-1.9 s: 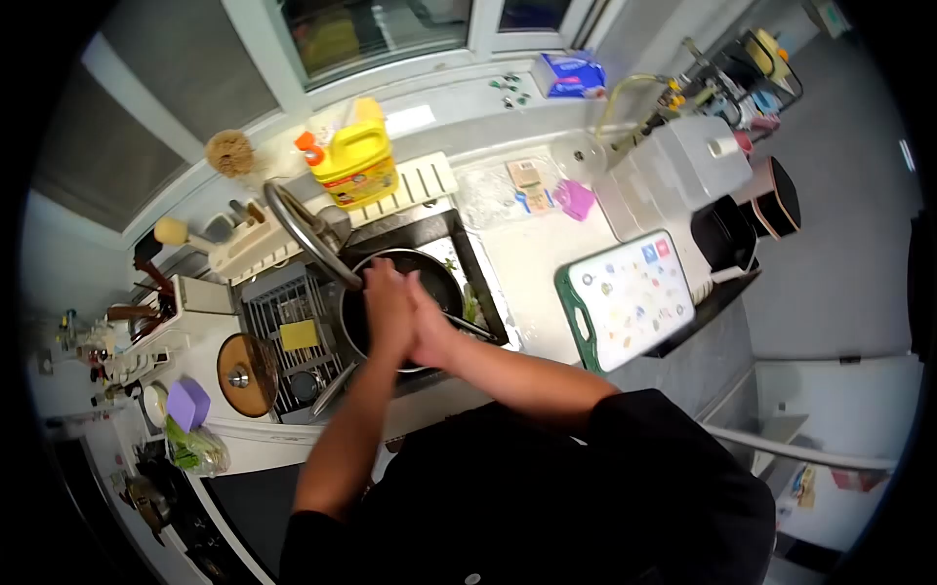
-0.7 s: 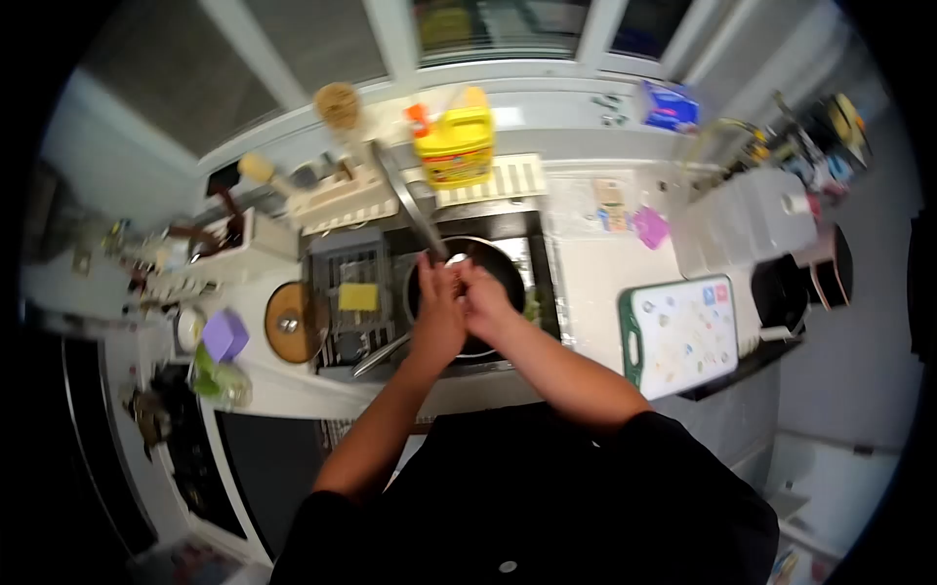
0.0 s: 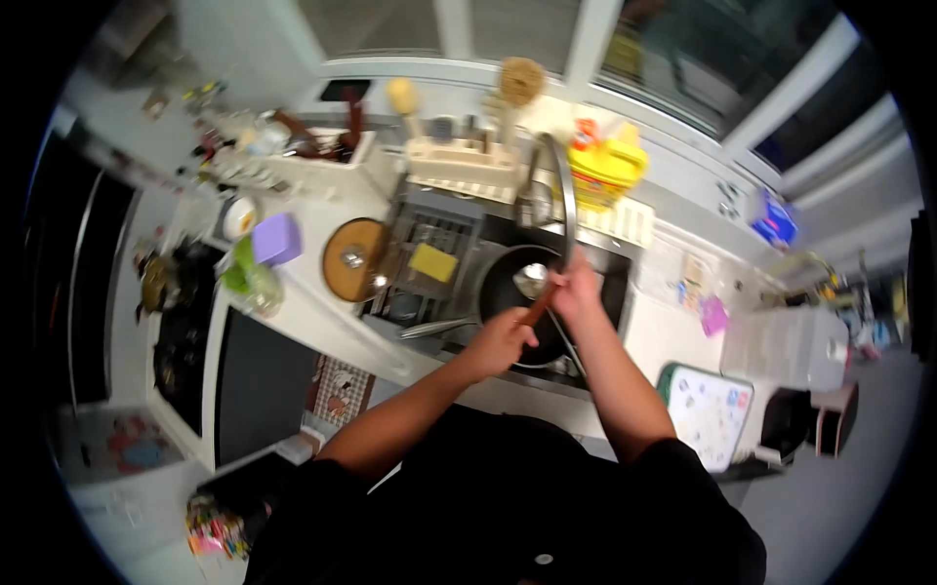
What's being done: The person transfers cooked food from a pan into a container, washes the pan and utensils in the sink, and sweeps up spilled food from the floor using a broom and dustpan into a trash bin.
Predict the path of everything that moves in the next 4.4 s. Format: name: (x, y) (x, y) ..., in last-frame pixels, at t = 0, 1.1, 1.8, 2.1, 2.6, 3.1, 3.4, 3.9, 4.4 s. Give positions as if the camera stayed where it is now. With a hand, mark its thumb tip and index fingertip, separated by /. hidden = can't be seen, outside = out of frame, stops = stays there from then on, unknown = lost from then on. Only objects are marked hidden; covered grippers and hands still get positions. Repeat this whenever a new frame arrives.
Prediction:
bunch of brown wooden chopsticks: (539, 304) (522, 307) (497, 301) (507, 285) hidden hidden hidden (534, 286) (521, 294)
left hand: (531, 328)/(537, 322) (502, 317)/(495, 333) (462, 320)/(456, 335) (481, 309)/(473, 317) (543, 294)/(528, 274) (564, 284)/(561, 263) (558, 288)/(556, 266) (512, 293)/(505, 287) (496, 293)/(493, 294)
right hand: (575, 247)/(568, 244) (550, 260)/(534, 258) (561, 226)/(555, 223) (551, 251)/(550, 244) (542, 262)/(535, 262) (564, 257)/(547, 254) (559, 260)/(540, 255) (577, 256)/(560, 263) (550, 272)/(538, 279)

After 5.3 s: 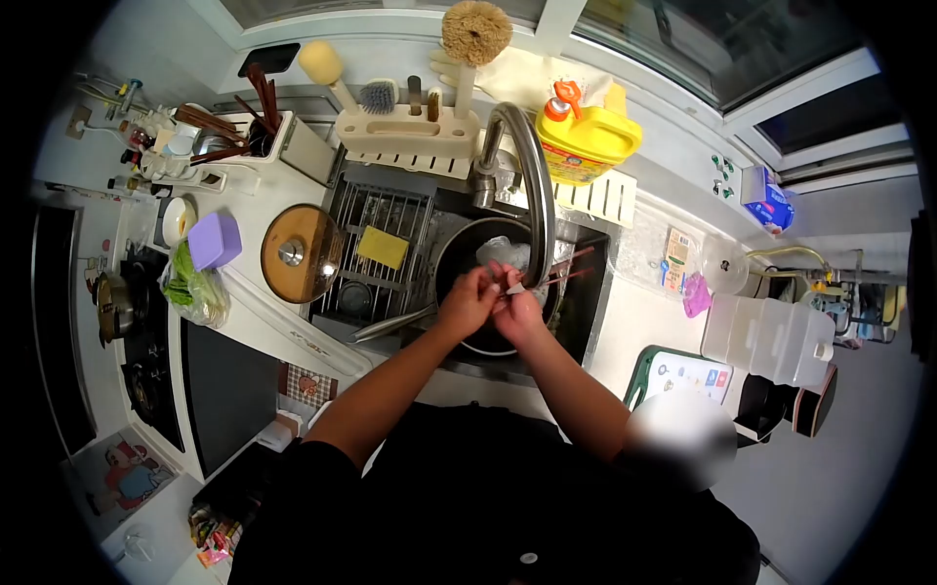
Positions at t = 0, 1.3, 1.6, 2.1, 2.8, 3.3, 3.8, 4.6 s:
bunch of brown wooden chopsticks: (539, 278) (489, 290) (494, 288) (501, 284) (512, 279) (512, 278) (529, 276) hidden
left hand: (496, 287)/(490, 270) (462, 305)/(459, 298) (504, 274)/(479, 254) (502, 259)/(491, 240) (495, 294)/(483, 297) (458, 283)/(463, 294) (500, 297)/(498, 306) (520, 288)/(502, 260)
right hand: (507, 276)/(498, 266) (527, 250)/(517, 263) (515, 255)/(495, 250) (504, 259)/(481, 250) (568, 238)/(548, 250) (560, 244)/(542, 257) (524, 261)/(513, 266) (534, 271)/(496, 261)

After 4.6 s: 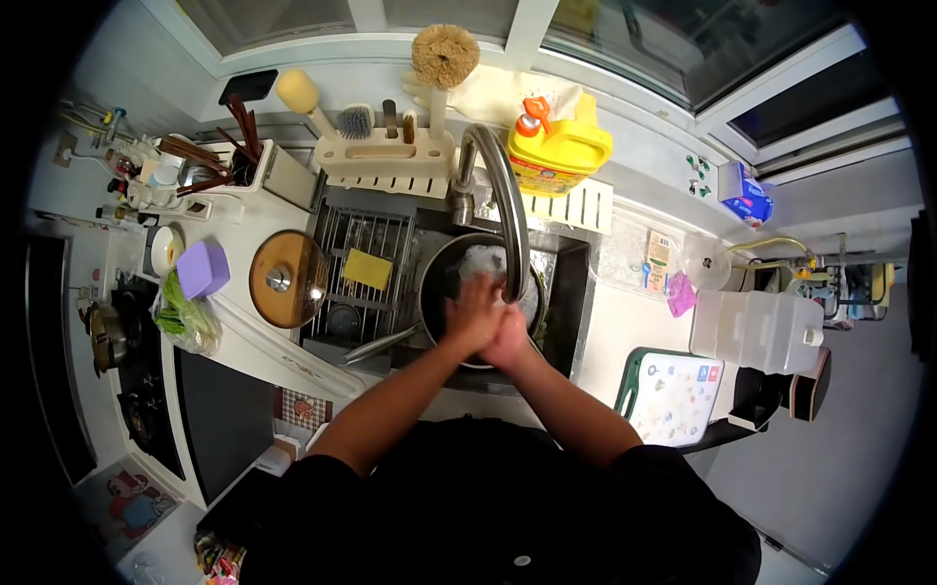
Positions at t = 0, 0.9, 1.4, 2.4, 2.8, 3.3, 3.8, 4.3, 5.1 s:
left hand: (503, 302)/(484, 275) (425, 329)/(420, 326) (421, 334)/(417, 339) (418, 349)/(419, 358) (420, 348)/(422, 358) (417, 343)/(427, 357) (417, 343)/(428, 358) (428, 342)/(431, 357) (434, 332)/(432, 345)
right hand: (516, 284)/(478, 277) (485, 277)/(475, 285) (486, 266)/(479, 271) (483, 275)/(472, 272) (484, 270)/(472, 269) (486, 267)/(473, 268) (472, 287)/(464, 284) (470, 296)/(462, 304) (492, 270)/(473, 276)

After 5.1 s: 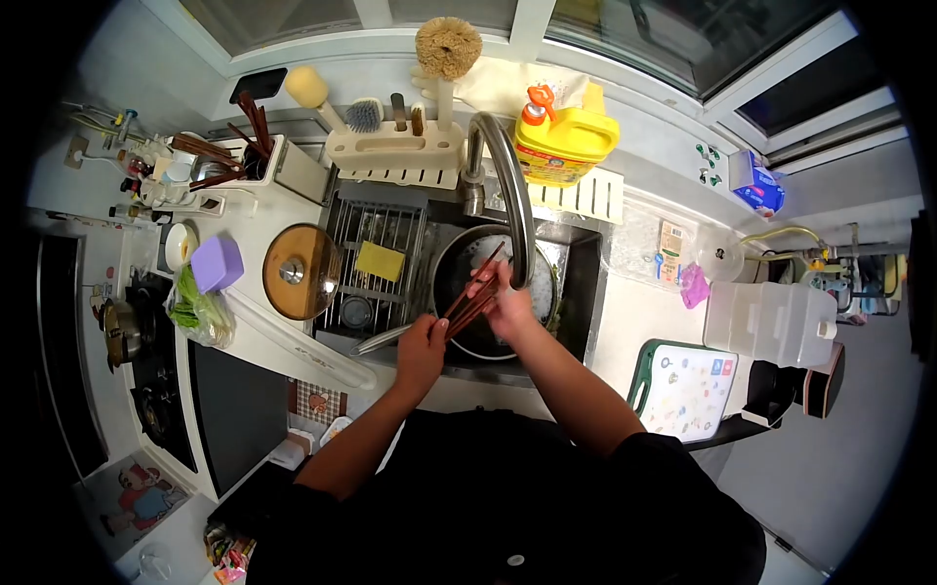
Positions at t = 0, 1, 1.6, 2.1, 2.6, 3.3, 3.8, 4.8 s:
bunch of brown wooden chopsticks: (470, 304) (467, 307) (472, 304) (470, 302) (472, 305) (474, 305) (462, 318) (466, 337)
left hand: (444, 320)/(443, 334) (443, 336)/(437, 342) (461, 336)/(453, 337) (462, 331)/(462, 343) (467, 332)/(461, 333) (465, 328)/(468, 336) (444, 344)/(450, 354) (449, 367)/(444, 384)
right hand: (502, 259)/(484, 266) (493, 264)/(484, 264) (480, 269)/(480, 264) (476, 280)/(468, 278) (477, 293)/(467, 292) (503, 257)/(492, 265) (505, 255)/(484, 258) (503, 268)/(487, 277)

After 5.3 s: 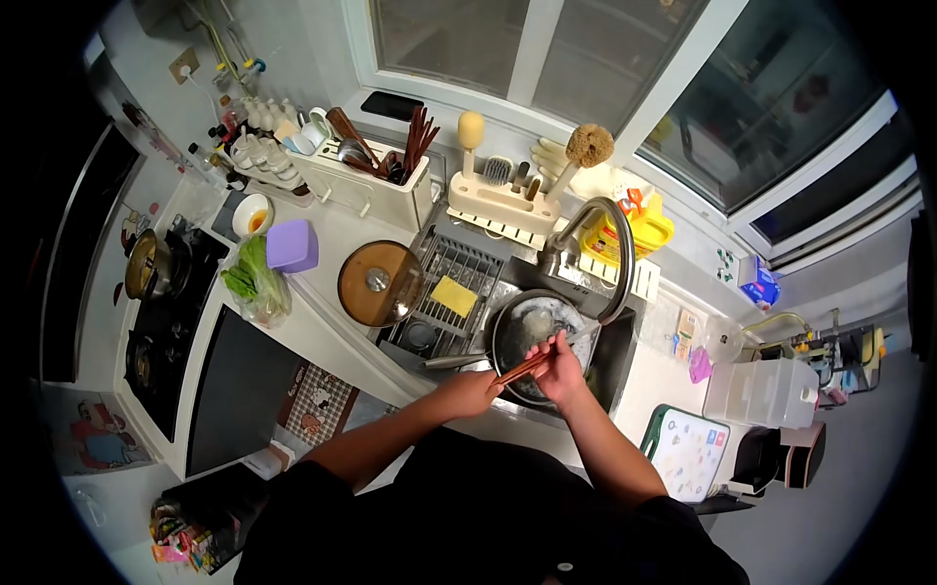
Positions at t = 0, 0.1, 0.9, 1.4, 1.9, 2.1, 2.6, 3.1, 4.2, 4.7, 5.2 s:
bunch of brown wooden chopsticks: (518, 370) (511, 370) (482, 346) (479, 337) (393, 195) (355, 92) (390, 127) (370, 135) (383, 134) (391, 136) (391, 136)
left hand: (504, 390)/(492, 389) (510, 386)/(497, 379) (483, 360)/(491, 366) (474, 351)/(483, 358) (404, 193)/(409, 194) (362, 83)/(369, 78) (402, 133)/(404, 132) (402, 146)/(400, 140) (410, 128)/(409, 116) (458, 308)/(472, 284) (474, 307)/(465, 286)
right hand: (567, 329)/(553, 341) (569, 327)/(554, 341) (524, 327)/(519, 316) (523, 309)/(505, 313) (550, 345)/(541, 345) (540, 368)/(533, 366) (563, 401)/(555, 399) (574, 357)/(568, 354) (571, 355)/(573, 351) (568, 394)/(572, 390) (601, 402)/(603, 397)

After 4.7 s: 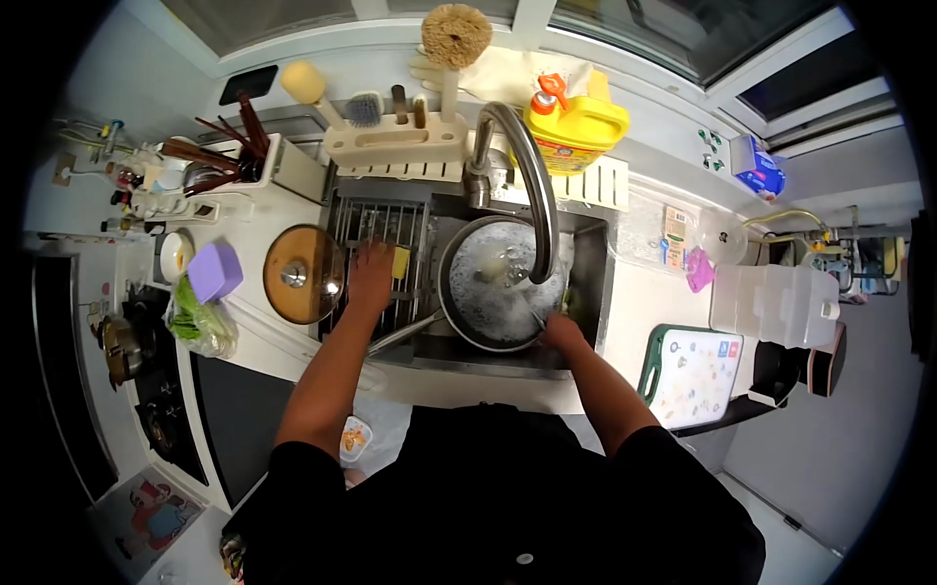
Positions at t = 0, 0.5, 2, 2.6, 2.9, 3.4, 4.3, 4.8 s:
long-handled metal spatula: (529, 303) (547, 299) (483, 374) (479, 340) (479, 332) (483, 334) (466, 346) (478, 343)
yellow sponge: (392, 262) (396, 252) (470, 303) (408, 263) (414, 265) (420, 236) (440, 260) (443, 274)
left hand: (387, 276)/(393, 244) (402, 270)/(387, 249) (461, 325)/(477, 298) (389, 265)/(415, 259) (409, 277)/(425, 259) (429, 248)/(418, 247) (452, 270)/(426, 240) (450, 284)/(435, 259)
right hand: (546, 330)/(551, 323) (578, 347)/(581, 339) (495, 411)/(487, 397) (500, 402)/(495, 381) (494, 397)/(490, 375) (500, 402)/(498, 379) (497, 383)/(498, 401) (502, 381)/(499, 400)

